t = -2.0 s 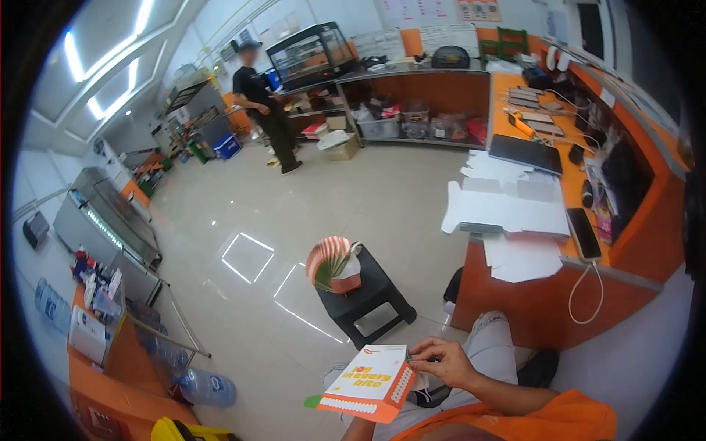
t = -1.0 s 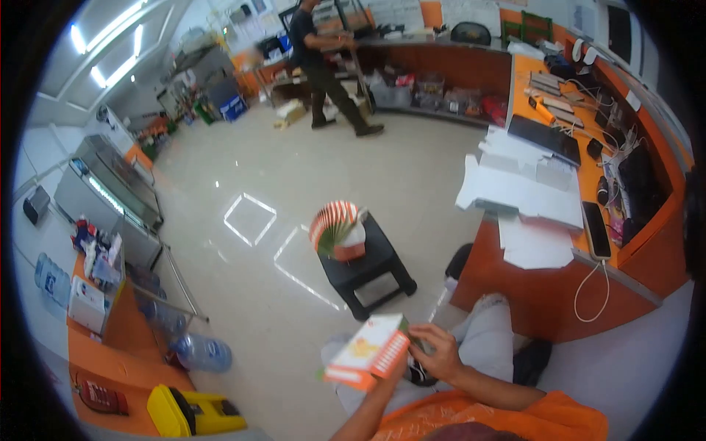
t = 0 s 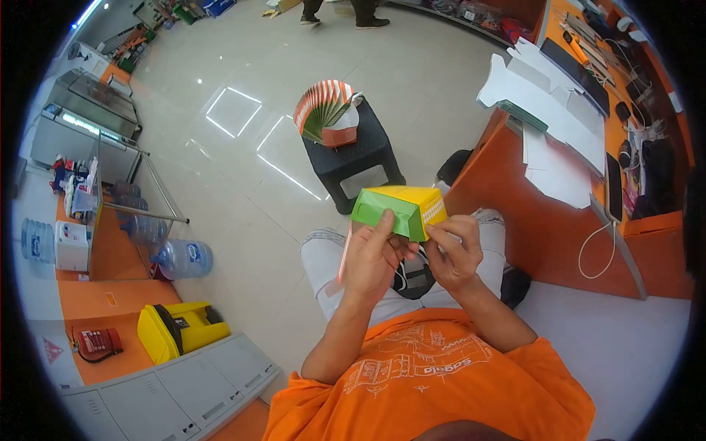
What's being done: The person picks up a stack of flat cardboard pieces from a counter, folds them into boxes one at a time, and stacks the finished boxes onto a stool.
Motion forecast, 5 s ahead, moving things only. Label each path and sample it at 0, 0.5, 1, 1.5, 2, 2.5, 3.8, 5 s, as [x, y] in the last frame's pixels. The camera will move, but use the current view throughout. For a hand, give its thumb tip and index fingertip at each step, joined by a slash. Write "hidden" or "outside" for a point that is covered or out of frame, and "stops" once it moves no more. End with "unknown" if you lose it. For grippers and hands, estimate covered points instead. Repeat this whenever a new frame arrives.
printed cardboard food box: [395, 213] [410, 214] [409, 260] [426, 280] [432, 251] [437, 226] [418, 282] [414, 298]
left hand: [385, 211]/[406, 210] [370, 215]/[384, 237] [384, 219]/[388, 211] [396, 235]/[395, 230] [401, 234]/[400, 229] [404, 225]/[403, 222] [403, 227]/[405, 222] [418, 245]/[416, 242]
right hand: [432, 236]/[432, 225] [429, 238]/[426, 232] [440, 234]/[443, 229] [433, 241]/[434, 229] [432, 238]/[434, 222] [426, 241]/[447, 215] [430, 240]/[434, 220] [429, 246]/[428, 237]

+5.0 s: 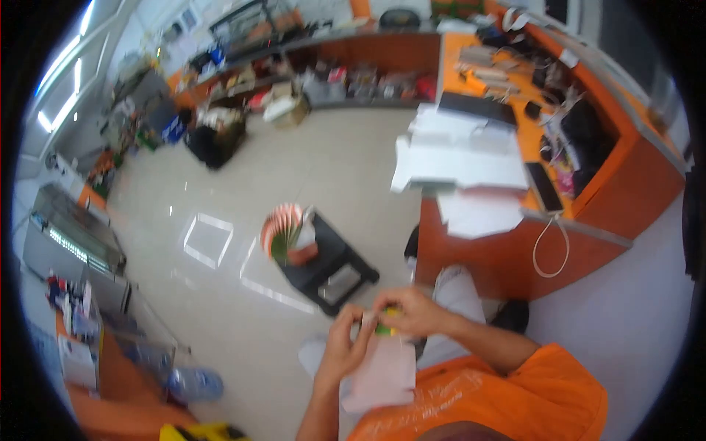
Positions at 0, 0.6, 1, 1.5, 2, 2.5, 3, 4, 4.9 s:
printed cardboard food box: [383, 361] [377, 321] [373, 310] [379, 329] [380, 334] [376, 332] [370, 310] [365, 311] [368, 321]
left hand: [372, 321]/[370, 319] [356, 313]/[357, 310] [358, 315]/[360, 311] [356, 317]/[355, 316] [356, 319]/[351, 323] [354, 319]/[348, 323] [354, 319]/[349, 319] [349, 318]/[345, 316] [347, 325]/[349, 313]
right hand: [380, 319]/[379, 313] [375, 302]/[376, 304] [373, 307]/[370, 304] [372, 316]/[369, 310] [370, 317]/[365, 313] [364, 322]/[360, 314] [364, 320]/[355, 304] [364, 322]/[360, 314] [367, 316]/[359, 307]

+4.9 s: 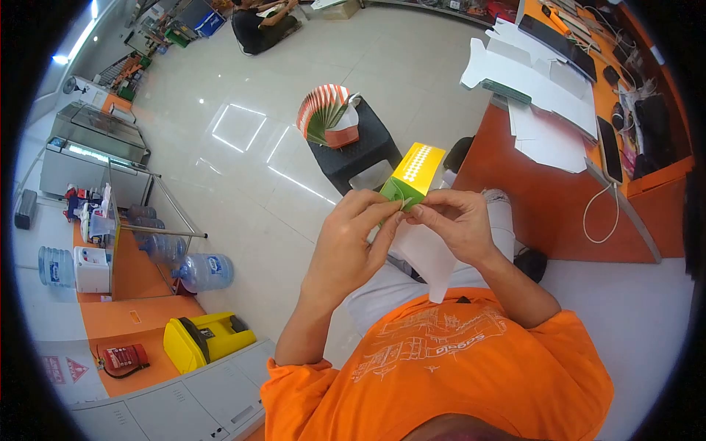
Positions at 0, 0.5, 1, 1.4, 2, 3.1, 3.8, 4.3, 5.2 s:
printed cardboard food box: [419, 218] [434, 253] [431, 239] [437, 235] [424, 211] [407, 262] [397, 203] [425, 225] [443, 231]
left hand: [394, 218]/[400, 203] [401, 223]/[398, 217] [416, 219]/[417, 198] [423, 213]/[424, 190] [407, 216]/[407, 200] [359, 209]/[349, 183] [337, 225]/[296, 211] unknown
right hand: [418, 211]/[410, 199] [420, 217]/[411, 205] [429, 206]/[431, 200] [437, 199]/[440, 189] [419, 206]/[418, 194] [430, 198]/[428, 188] [442, 202]/[436, 194] [456, 231]/[455, 226] [465, 239]/[467, 233]

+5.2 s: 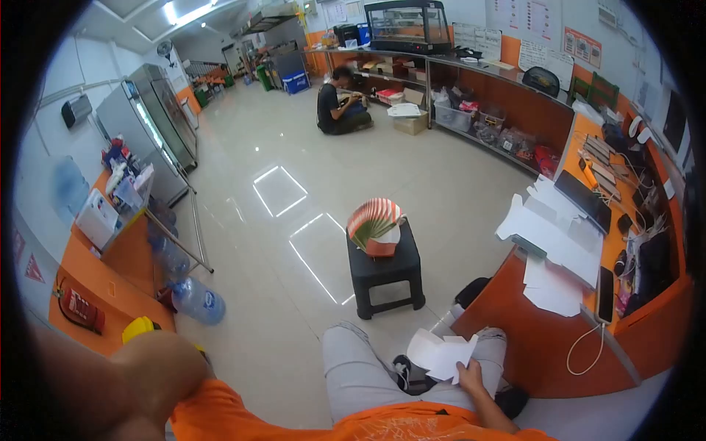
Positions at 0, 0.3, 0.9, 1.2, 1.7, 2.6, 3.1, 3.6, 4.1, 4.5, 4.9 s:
printed cardboard food box: [441, 354] [440, 354] [442, 354] [440, 353] [439, 353] [440, 355] [441, 331] [415, 323] [408, 340] [398, 347] [396, 337]
right hand: [459, 364]/[461, 360] [457, 365]/[458, 363] [458, 365]/[460, 362] [457, 364]/[460, 359] [458, 362]/[459, 359] [456, 366]/[458, 361] [457, 348]/[458, 347] [429, 345]/[431, 346] [419, 350]/[420, 350] [412, 355]/[412, 354] [412, 347]/[413, 346]

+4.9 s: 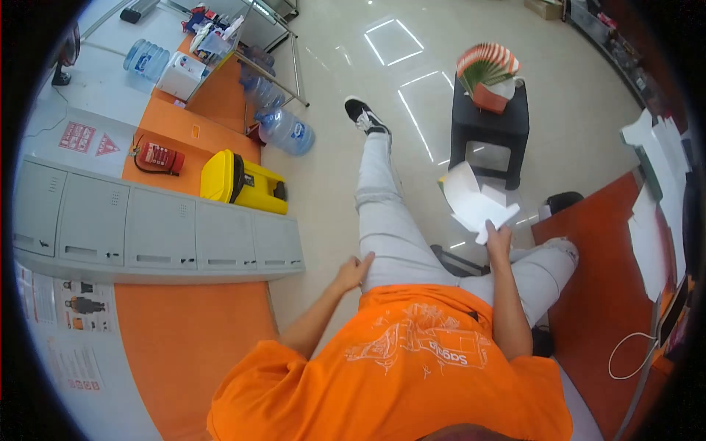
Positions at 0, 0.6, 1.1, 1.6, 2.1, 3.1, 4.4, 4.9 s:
printed cardboard food box: [477, 202] [473, 215] [466, 218] [408, 220] [336, 237] [335, 233] [354, 253] [373, 261]
left hand: [369, 256]/[357, 269] [368, 265]/[366, 260] [363, 281]/[361, 279] [345, 240]/[338, 230] [327, 216]/[334, 212] [318, 210]/[326, 209] [334, 224]/[342, 218] [356, 227]/[364, 223]
right hand: [489, 221]/[490, 221] [482, 231]/[489, 232] [477, 233]/[484, 232] [435, 242]/[441, 238] [475, 260]/[497, 253] [477, 271]/[485, 276] [505, 293]/[508, 297] [511, 301]/[512, 307]

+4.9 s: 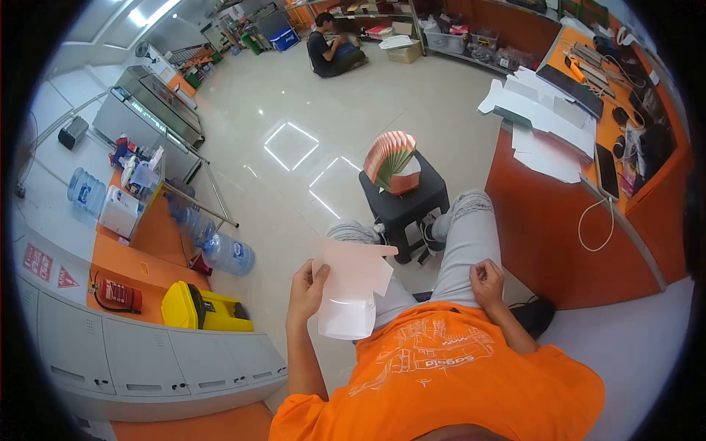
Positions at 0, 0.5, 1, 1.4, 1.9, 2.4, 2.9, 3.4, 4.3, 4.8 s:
printed cardboard food box: [351, 287] [350, 240] [357, 117] [347, 90] [370, 95] [388, 101] stops
left hand: [326, 264]/[331, 262] [321, 226]/[323, 221] [329, 99]/[332, 99] [336, 94]/[334, 80] [375, 101]/[381, 85] [373, 93]/[373, 89] [375, 93]/[375, 90] [372, 92]/[372, 84] [377, 92]/[377, 88] [378, 97]/[376, 92]
right hand: [474, 267]/[478, 270] [474, 252]/[478, 255] [407, 87]/[408, 89] [382, 84]/[377, 92] [401, 74]/[388, 81] [387, 86]/[386, 89] [383, 88]/[381, 89] [384, 90]/[384, 85] [385, 93]/[384, 88] [384, 97]/[382, 92]

